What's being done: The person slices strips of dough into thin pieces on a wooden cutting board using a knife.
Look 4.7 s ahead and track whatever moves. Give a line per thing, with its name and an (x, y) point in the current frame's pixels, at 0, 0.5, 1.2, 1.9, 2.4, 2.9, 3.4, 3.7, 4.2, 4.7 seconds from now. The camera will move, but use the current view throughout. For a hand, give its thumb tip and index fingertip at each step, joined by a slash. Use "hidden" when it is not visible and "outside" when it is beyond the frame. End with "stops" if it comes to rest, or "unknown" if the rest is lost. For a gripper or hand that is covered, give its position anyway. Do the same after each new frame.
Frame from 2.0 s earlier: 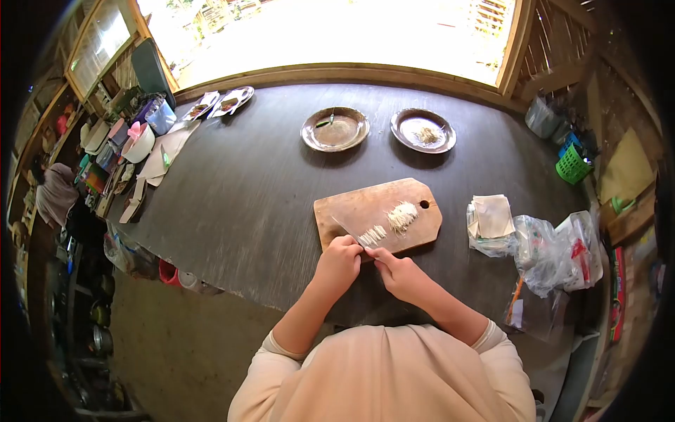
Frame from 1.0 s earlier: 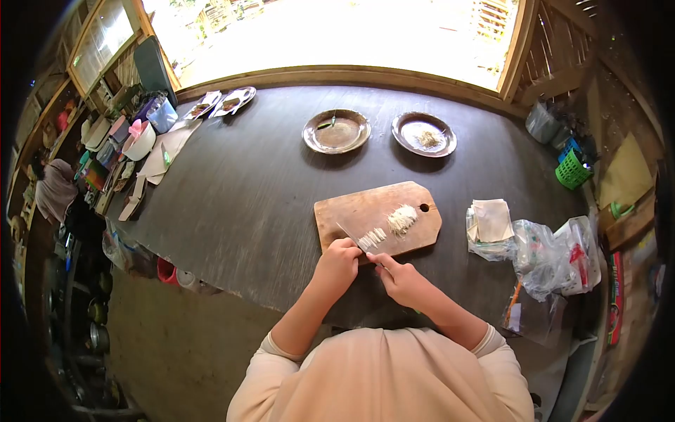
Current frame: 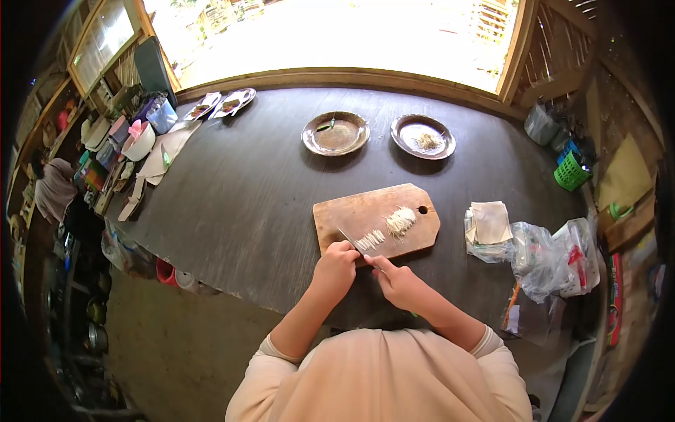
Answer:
green-handled knife: (362, 253) (356, 248) (364, 249) (388, 238) (388, 236) (375, 240) (379, 234) (378, 237) (382, 243) (380, 244)
thin sliced dough pieces: (370, 241) (370, 241) (370, 241) (392, 227) stops
bunch of uncut dough strips: hidden hidden (356, 249) (359, 251) (370, 243) (362, 240) (374, 239) stops
left hand: (354, 257)/(357, 255) (353, 258)/(357, 255) (352, 258)/(358, 256) (356, 252)/(360, 241) (364, 242)/(366, 238) (354, 241)/(353, 236) (368, 244)/(371, 239) (366, 248)/(374, 242) (365, 252)/(370, 246) (366, 253)/(367, 249)
right hand: (377, 269)/(369, 254) (372, 267)/(365, 253) (381, 270)/(375, 250) (400, 261)/(393, 243) (401, 258)/(397, 241) (392, 266)/(388, 248) (397, 260)/(392, 242) (396, 262)/(390, 244) (392, 265)/(385, 248) (392, 264)/(383, 248)

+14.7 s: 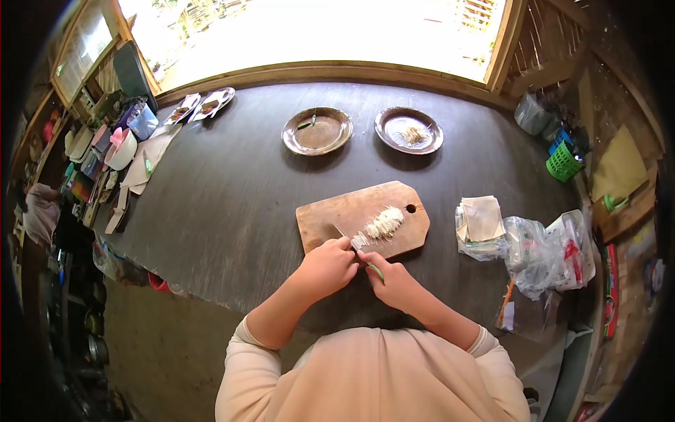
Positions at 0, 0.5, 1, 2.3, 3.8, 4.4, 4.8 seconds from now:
green-handled knife: (356, 251) (358, 251) (359, 252) (354, 251) (354, 254) (358, 250) (371, 237)
left hand: (354, 263)/(351, 260) (355, 262)/(352, 259) (355, 265)/(351, 260) (357, 265)/(348, 264) (356, 264)/(347, 265) (343, 252)/(342, 248) (347, 248)/(348, 245)
right hand: (368, 269)/(360, 252) (369, 265)/(362, 248) (369, 268)/(363, 253) (366, 270)/(359, 254) (365, 271)/(358, 253) (373, 271)/(364, 254) (384, 256)/(379, 238)

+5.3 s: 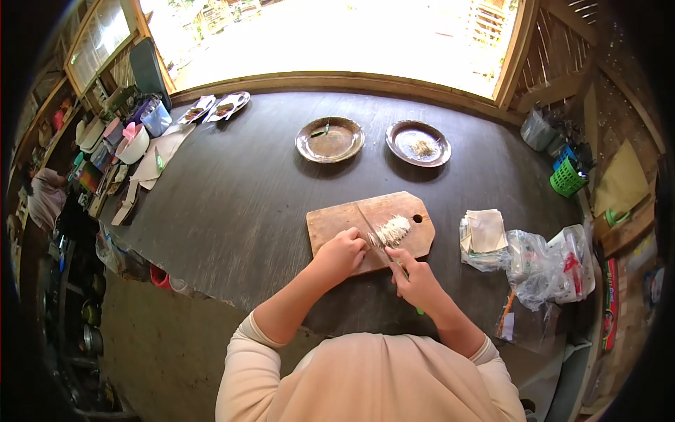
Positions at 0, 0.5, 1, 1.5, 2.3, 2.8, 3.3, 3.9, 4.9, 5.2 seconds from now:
green-handled knife: (380, 242) (382, 239) (379, 246) (375, 250) (373, 248) (373, 250) stops
left hand: (363, 252)/(364, 247) (365, 251)/(367, 247) (365, 251)/(367, 247) (363, 254)/(365, 251) (366, 256)/(364, 256) (365, 260)/(362, 257) (368, 264)/(360, 259) (369, 265)/(361, 258) (367, 270)/(362, 259) (365, 270)/(360, 259)
right hand: (393, 263)/(387, 246) (396, 261)/(391, 250) (392, 265)/(386, 250) (388, 268)/(383, 254) (382, 263)/(377, 248) (382, 266)/(376, 252) stops

